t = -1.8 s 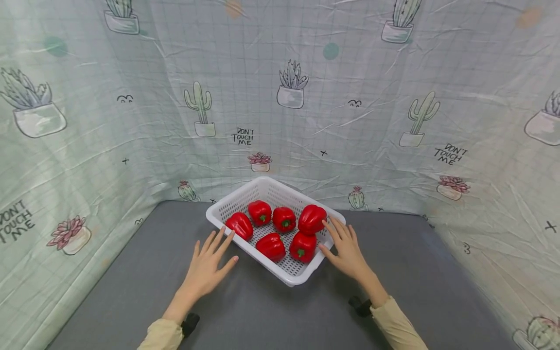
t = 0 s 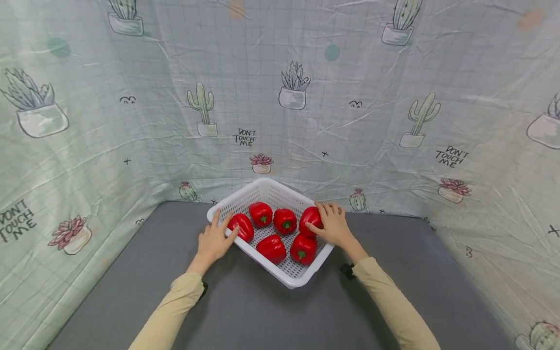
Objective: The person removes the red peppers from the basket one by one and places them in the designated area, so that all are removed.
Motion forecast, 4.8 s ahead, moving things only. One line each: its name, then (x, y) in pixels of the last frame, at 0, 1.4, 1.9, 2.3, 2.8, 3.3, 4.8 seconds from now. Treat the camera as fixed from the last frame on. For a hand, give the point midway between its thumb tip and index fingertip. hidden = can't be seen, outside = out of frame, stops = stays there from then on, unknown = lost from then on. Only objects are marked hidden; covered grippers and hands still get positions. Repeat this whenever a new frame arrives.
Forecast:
red bell pepper: (312, 222) (312, 219) (308, 219) (308, 221) (317, 224) (331, 225) (370, 231)
right hand: (310, 214) (310, 220) (304, 221) (302, 224) (311, 229) (327, 227) (365, 230)

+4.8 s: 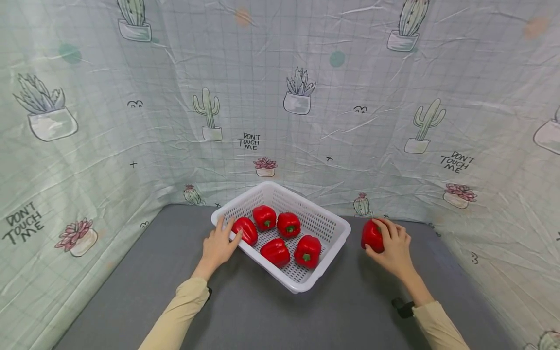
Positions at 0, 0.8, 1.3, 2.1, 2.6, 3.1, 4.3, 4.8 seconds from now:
right hand: (369, 234) (371, 232) (368, 229) (364, 231) (364, 232) (363, 232) (346, 239) (326, 242)

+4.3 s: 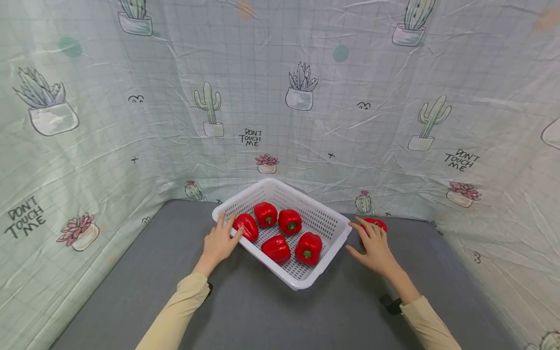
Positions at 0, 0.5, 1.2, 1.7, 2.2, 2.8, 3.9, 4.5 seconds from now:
red bell pepper: (308, 248) (308, 248) (308, 248) (308, 248) (308, 248) (305, 249) (300, 241) (297, 242)
right hand: (348, 237) (327, 239) (299, 240) (285, 243) (281, 247) (294, 252) (290, 246) (286, 244)

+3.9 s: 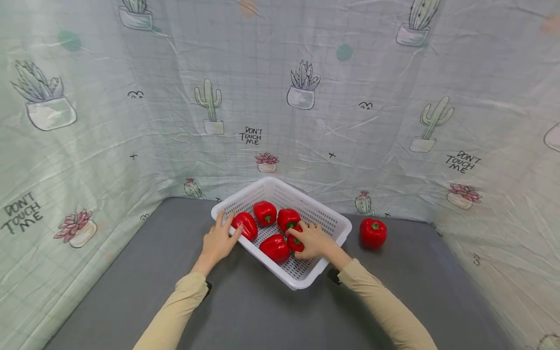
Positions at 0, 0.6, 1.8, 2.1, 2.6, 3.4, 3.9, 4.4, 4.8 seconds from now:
red bell pepper: (299, 241) (296, 242) (298, 235) (300, 236) (306, 232) (323, 229) (346, 229) (359, 234) (374, 233)
right hand: (290, 246) (286, 244) (289, 238) (291, 239) (296, 234) (317, 230) (339, 229) (353, 235) (369, 234)

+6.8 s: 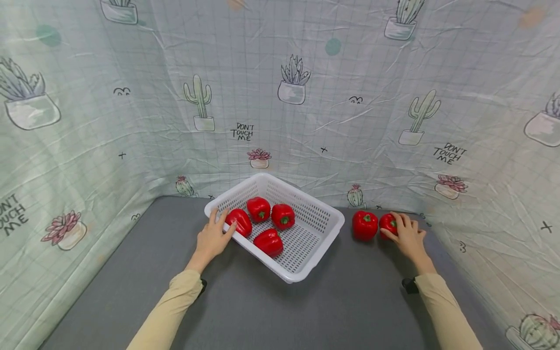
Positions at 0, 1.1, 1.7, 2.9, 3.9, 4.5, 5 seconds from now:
right hand: (387, 221) (384, 220) (384, 222) (385, 224) (373, 217) (344, 204) (312, 188)

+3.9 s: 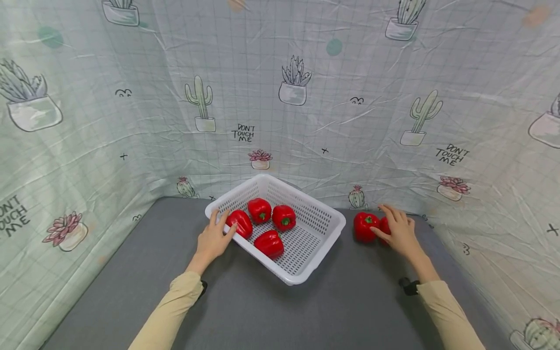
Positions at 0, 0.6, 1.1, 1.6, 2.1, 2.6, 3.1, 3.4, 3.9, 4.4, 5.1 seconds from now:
right hand: (374, 218) (345, 205) (313, 189) (283, 183) (261, 184) (253, 200) (254, 211) (257, 214) stops

